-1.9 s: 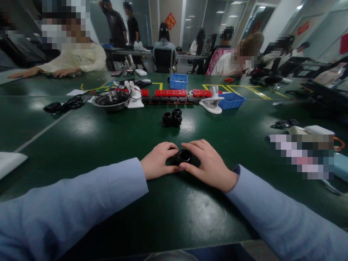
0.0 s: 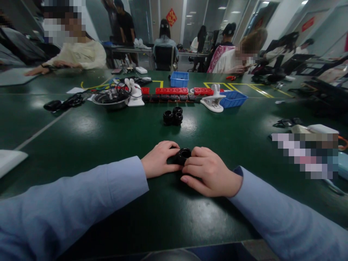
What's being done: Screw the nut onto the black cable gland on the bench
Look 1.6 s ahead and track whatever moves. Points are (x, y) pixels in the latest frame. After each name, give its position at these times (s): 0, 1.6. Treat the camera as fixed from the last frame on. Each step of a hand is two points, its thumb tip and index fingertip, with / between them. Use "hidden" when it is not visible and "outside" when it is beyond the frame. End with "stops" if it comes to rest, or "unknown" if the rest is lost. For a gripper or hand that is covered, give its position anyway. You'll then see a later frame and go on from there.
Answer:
right hand: (180, 177)/(184, 176) (190, 151)/(185, 146)

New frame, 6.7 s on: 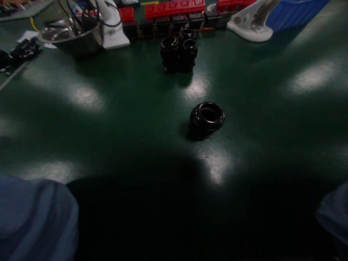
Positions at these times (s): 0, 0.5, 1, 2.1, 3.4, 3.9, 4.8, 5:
black cable gland with nut: (207, 120) (207, 120) (207, 120) (184, 138) (198, 137) (195, 134) (196, 118) (196, 116)

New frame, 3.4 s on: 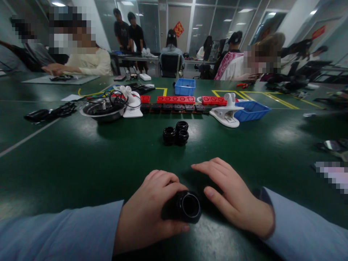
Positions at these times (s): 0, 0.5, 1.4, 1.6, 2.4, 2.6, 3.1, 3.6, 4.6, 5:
black cable gland with nut: (188, 207) (185, 207) (187, 185) (187, 184) (186, 188) (181, 194) (191, 193) (192, 198) (186, 197) (186, 197)
left hand: (183, 231)/(187, 196) (178, 218)/(186, 198) (183, 197)/(181, 185) (187, 199)/(182, 182) (187, 202)/(181, 187) (186, 205)/(180, 190) (187, 211)/(186, 189) (189, 221)/(187, 191) (188, 213)/(178, 195) (187, 212)/(178, 195)
right hand: (203, 189)/(192, 171) (186, 218)/(177, 199) (186, 192)/(179, 170) (185, 197)/(183, 168) (189, 195)/(178, 177) (185, 208)/(175, 185) (200, 239)/(195, 228) (198, 161)/(193, 156) (189, 201)/(183, 186) (189, 204)/(183, 188)

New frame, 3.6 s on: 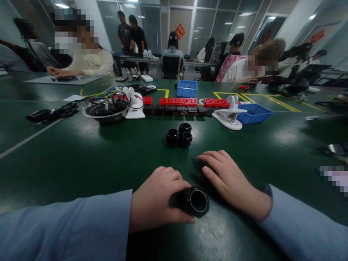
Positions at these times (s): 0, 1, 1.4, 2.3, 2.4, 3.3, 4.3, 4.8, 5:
black cable gland with nut: (195, 202) (191, 200) (191, 201) (191, 203) (191, 202) (190, 197) (195, 204) stops
left hand: (195, 227)/(191, 195) (193, 219)/(182, 199) (191, 217)/(182, 200) (188, 217)/(183, 200) (189, 217)/(182, 201) (189, 215)/(191, 197) (195, 229)/(194, 200) stops
right hand: (203, 165)/(197, 159) (197, 207)/(188, 191) (197, 210)/(188, 193) (197, 210)/(187, 195) (197, 209)/(187, 193) (200, 224)/(181, 207) (210, 153)/(205, 152) (208, 158)/(202, 162) (216, 180)/(203, 173)

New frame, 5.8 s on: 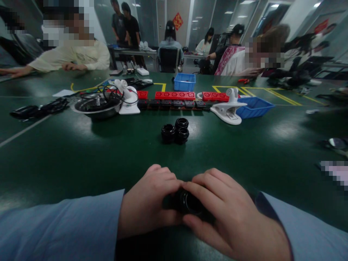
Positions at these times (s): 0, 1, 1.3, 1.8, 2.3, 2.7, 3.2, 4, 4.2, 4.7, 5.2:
black cable gland with nut: (189, 202) (187, 202) (187, 203) (186, 203) (184, 204) (191, 201) (193, 202) (190, 197) (190, 195) (188, 198) (191, 199)
left hand: (188, 219)/(177, 203) (187, 218)/(176, 203) (188, 218)/(175, 203) (187, 218)/(176, 202) (190, 221)/(181, 201) (185, 216)/(189, 199) (190, 225)/(192, 197) (191, 221)/(181, 198) (191, 220)/(176, 200) stops
right hand: (187, 212)/(183, 193) (192, 214)/(184, 197) (193, 215)/(185, 197) (193, 215)/(186, 203) (191, 227)/(180, 201) (202, 242)/(187, 243) (201, 157)/(195, 152) (203, 156)/(196, 160) (202, 166)/(192, 163) (181, 202)/(186, 189) (191, 211)/(189, 189)

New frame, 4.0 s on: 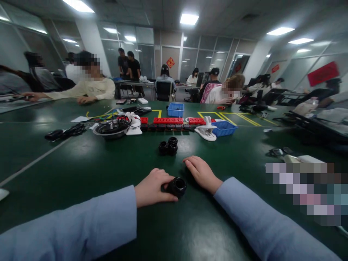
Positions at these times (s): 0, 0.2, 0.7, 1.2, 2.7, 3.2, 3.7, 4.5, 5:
left hand: (179, 201)/(172, 189) (179, 200)/(169, 191) (179, 199)/(170, 191) (180, 198)/(169, 191) (177, 198)/(168, 190) (174, 194)/(169, 192) (179, 200)/(172, 191) stops
right hand: (186, 161)/(183, 164) (184, 165)/(180, 166) (171, 185)/(175, 180) (177, 191)/(176, 178) (168, 199)/(169, 182) (166, 209)/(171, 210) (191, 167)/(192, 164) (177, 192)/(176, 179) (177, 191)/(175, 178)

